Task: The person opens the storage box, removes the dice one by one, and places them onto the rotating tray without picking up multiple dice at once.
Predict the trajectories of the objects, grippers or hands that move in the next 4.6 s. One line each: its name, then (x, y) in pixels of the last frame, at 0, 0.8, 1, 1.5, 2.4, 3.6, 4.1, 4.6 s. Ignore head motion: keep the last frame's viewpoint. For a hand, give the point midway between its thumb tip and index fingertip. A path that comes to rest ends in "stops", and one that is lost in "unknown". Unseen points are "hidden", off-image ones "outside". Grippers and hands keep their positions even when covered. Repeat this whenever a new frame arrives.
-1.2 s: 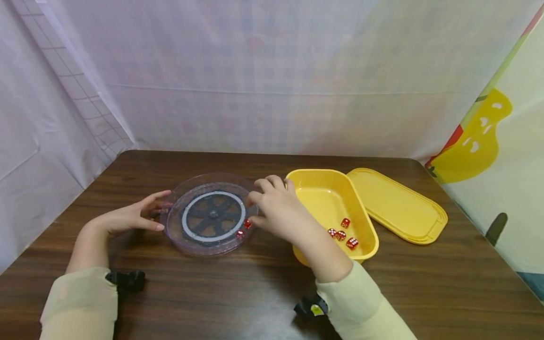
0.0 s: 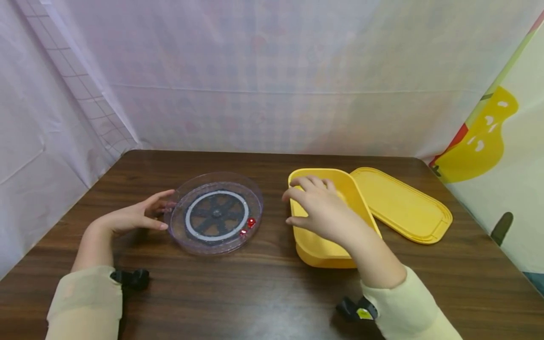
red die with white pips: hidden hidden hidden hidden (335, 232) (334, 229) (329, 225) (321, 221)
right hand: (293, 212) (317, 219) (322, 220) (331, 223) (339, 231) (338, 229) (334, 224) (326, 221)

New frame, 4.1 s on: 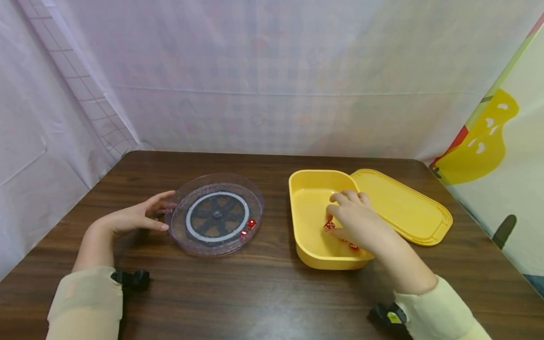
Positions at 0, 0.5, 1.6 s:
red die with white pips: (329, 227) (321, 222) (295, 215)
right hand: (334, 225) (326, 222) (301, 216)

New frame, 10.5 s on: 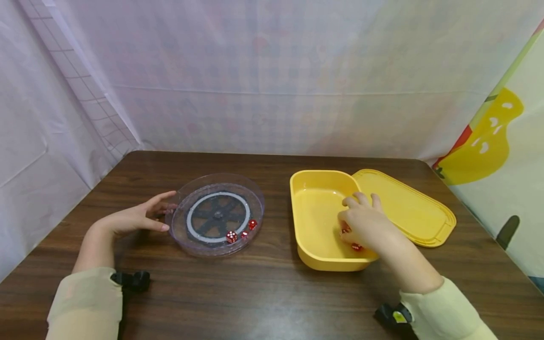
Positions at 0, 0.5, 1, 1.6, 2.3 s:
red die with white pips: (345, 229) (339, 225) (333, 223) (326, 219) (304, 212)
right hand: (348, 232) (341, 226) (337, 224) (331, 219) (309, 213)

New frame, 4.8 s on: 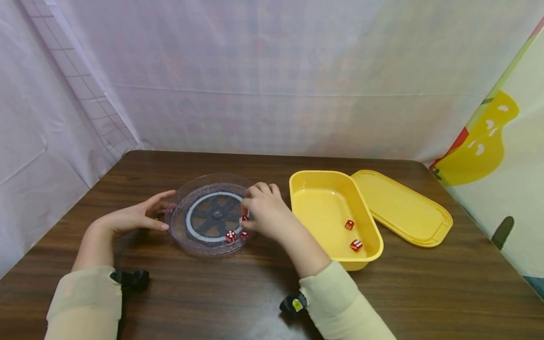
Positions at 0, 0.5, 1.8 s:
red die with white pips: (244, 220) (241, 230) (244, 231)

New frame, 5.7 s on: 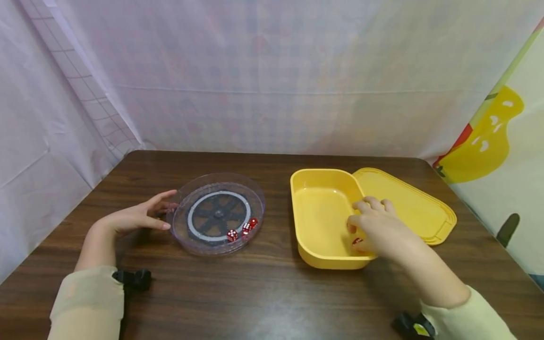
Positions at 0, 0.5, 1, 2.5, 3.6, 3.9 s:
red die with white pips: (358, 243) (357, 243) (356, 242) (341, 227) (314, 214) (306, 213)
right hand: (358, 239) (363, 238) (363, 238) (347, 227) (319, 214) (311, 212)

